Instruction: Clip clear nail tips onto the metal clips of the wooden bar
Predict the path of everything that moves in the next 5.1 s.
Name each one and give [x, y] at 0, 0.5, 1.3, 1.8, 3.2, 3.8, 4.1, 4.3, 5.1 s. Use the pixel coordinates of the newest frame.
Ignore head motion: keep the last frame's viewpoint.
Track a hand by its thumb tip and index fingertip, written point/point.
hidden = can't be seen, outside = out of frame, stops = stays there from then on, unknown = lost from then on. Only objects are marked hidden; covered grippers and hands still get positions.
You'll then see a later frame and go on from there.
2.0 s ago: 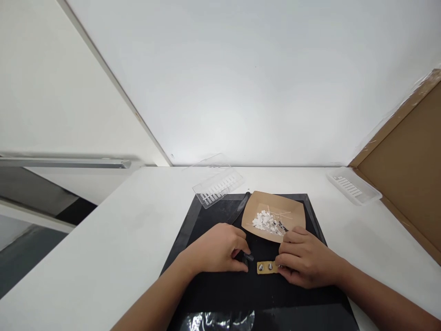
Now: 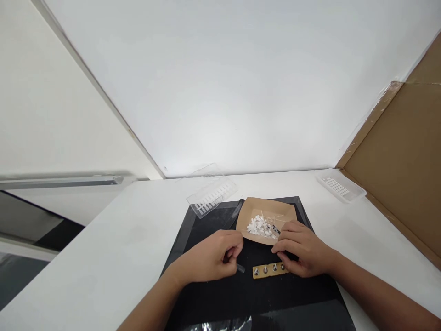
clear nail tip: hidden [253, 246] [269, 253] [269, 252] [267, 285] [270, 289] [266, 292] stops
left hand: [226, 264]/[230, 260] [252, 248]/[241, 255] [264, 255]/[264, 256] [262, 253]/[267, 252] [263, 280]/[257, 272] [263, 282]/[255, 270] [226, 214]/[222, 223] [210, 204]/[204, 200] [214, 205]/[199, 194]
right hand: [282, 255]/[275, 254] [264, 260]/[261, 245] [270, 252]/[276, 255] [271, 258]/[273, 257] [274, 285]/[270, 286] [276, 288]/[272, 290] [270, 294]/[269, 294] [265, 292]/[268, 297] [270, 303]/[272, 296]

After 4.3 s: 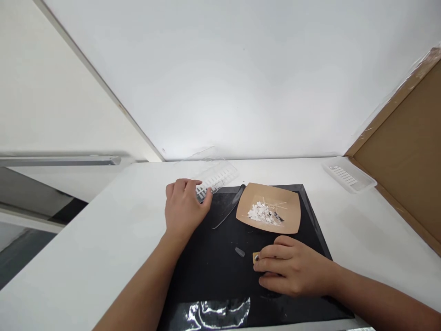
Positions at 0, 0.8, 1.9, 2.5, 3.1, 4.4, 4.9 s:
left hand: [209, 189]/[202, 184] [214, 190]/[198, 177] [204, 186]/[206, 190] [200, 189]/[205, 191] [202, 189]/[203, 191] [199, 184]/[200, 185] [200, 184]/[201, 185]
right hand: [264, 277]/[267, 281] [268, 288]/[271, 281] [272, 273]/[270, 273] [276, 263]/[271, 265] [280, 253]/[276, 256] [292, 228]/[287, 231] [296, 219]/[293, 222]

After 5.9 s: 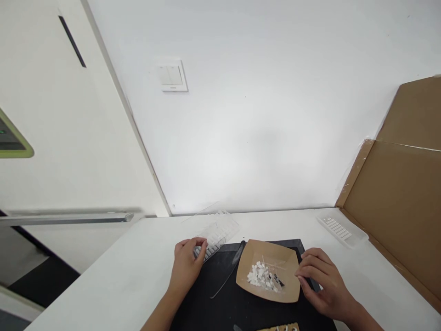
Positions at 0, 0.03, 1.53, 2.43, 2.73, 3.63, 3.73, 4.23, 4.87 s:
strip of clear nail tips: hidden hidden hidden [245, 236] [247, 238] [268, 259] [272, 261] [277, 274] [275, 272]
left hand: [207, 243]/[205, 243] [207, 243]/[206, 243] [208, 243]/[207, 244] [232, 258]/[232, 255] [233, 260]/[234, 258] [243, 275]/[247, 273] [245, 279]/[250, 277] [248, 288]/[255, 288] [246, 285]/[253, 285]
right hand: [302, 277]/[299, 280] [302, 277]/[299, 280] [301, 274]/[298, 276] [296, 270]/[292, 266] [294, 262]/[297, 254] [298, 250]/[298, 239] [298, 254]/[295, 242] [297, 260]/[289, 253] [295, 269]/[289, 260]

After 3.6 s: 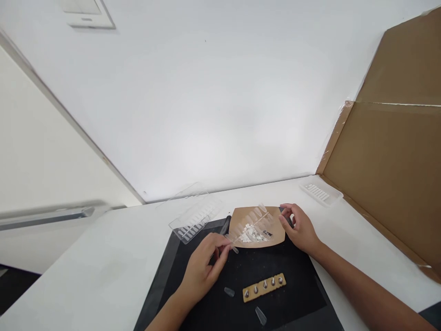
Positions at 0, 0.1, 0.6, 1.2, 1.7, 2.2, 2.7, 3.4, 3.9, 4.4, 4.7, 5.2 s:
strip of clear nail tips: [252, 228] [256, 230] [261, 239] [259, 238] [259, 237] [256, 235] [255, 233] [255, 232] [256, 234] [256, 235] [256, 234] [258, 245]
left hand: [227, 247]/[231, 244] [229, 249]/[234, 247] [233, 257]/[240, 255] [231, 254]/[237, 253] [231, 253]/[238, 251] [230, 250]/[229, 242] [230, 244]/[228, 234] [230, 243]/[230, 239] [226, 248]/[232, 252] [230, 248]/[232, 247] [229, 243]/[233, 245] [231, 243]/[231, 245]
right hand: [281, 216]/[281, 207] [280, 219]/[278, 210] [280, 224]/[272, 220] [278, 232]/[273, 226] [277, 230]/[275, 223] [277, 229]/[276, 224] [276, 228]/[277, 224] [276, 228]/[277, 226] [276, 230]/[276, 227] [276, 230]/[276, 226] [275, 233]/[276, 219] [273, 246]/[271, 221]

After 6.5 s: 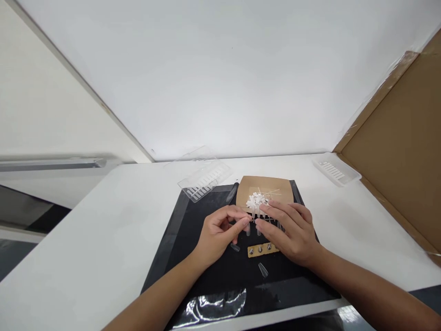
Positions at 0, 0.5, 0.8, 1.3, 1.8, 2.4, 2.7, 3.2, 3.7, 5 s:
left hand: [248, 220]/[247, 219] [247, 226]/[246, 228] [248, 230]/[246, 231] [247, 225]/[247, 229] [245, 224]/[242, 222] [243, 231]/[242, 232] [246, 228]/[250, 217] [255, 237]/[258, 230] [256, 234]/[258, 233] [252, 227]/[254, 226]
right hand: [265, 226]/[257, 225] [271, 228]/[256, 230] [273, 230]/[258, 233] [275, 229]/[262, 231] [279, 223]/[269, 224] [281, 216]/[275, 218] [277, 219]/[271, 221] [267, 227]/[266, 230] [268, 225]/[266, 229] [269, 227]/[269, 221]

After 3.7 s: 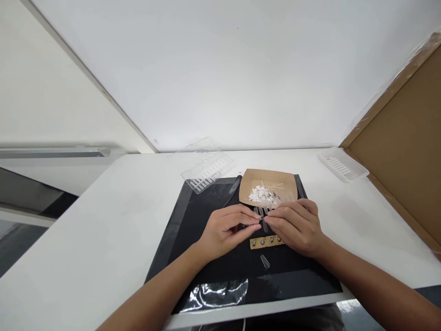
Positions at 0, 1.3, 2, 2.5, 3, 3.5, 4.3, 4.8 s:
left hand: [259, 227]/[261, 225] [255, 220]/[258, 219] [256, 222]/[259, 221] [254, 217]/[256, 218] [253, 217]/[257, 216] [256, 219]/[257, 218] [255, 215]/[255, 219] [256, 215]/[254, 218]
right hand: [271, 219]/[269, 222] [272, 221]/[272, 214] [275, 214]/[278, 215] [262, 226]/[267, 208] [263, 222]/[265, 212] [267, 215]/[269, 213] [278, 209]/[275, 215] [280, 209]/[274, 216]

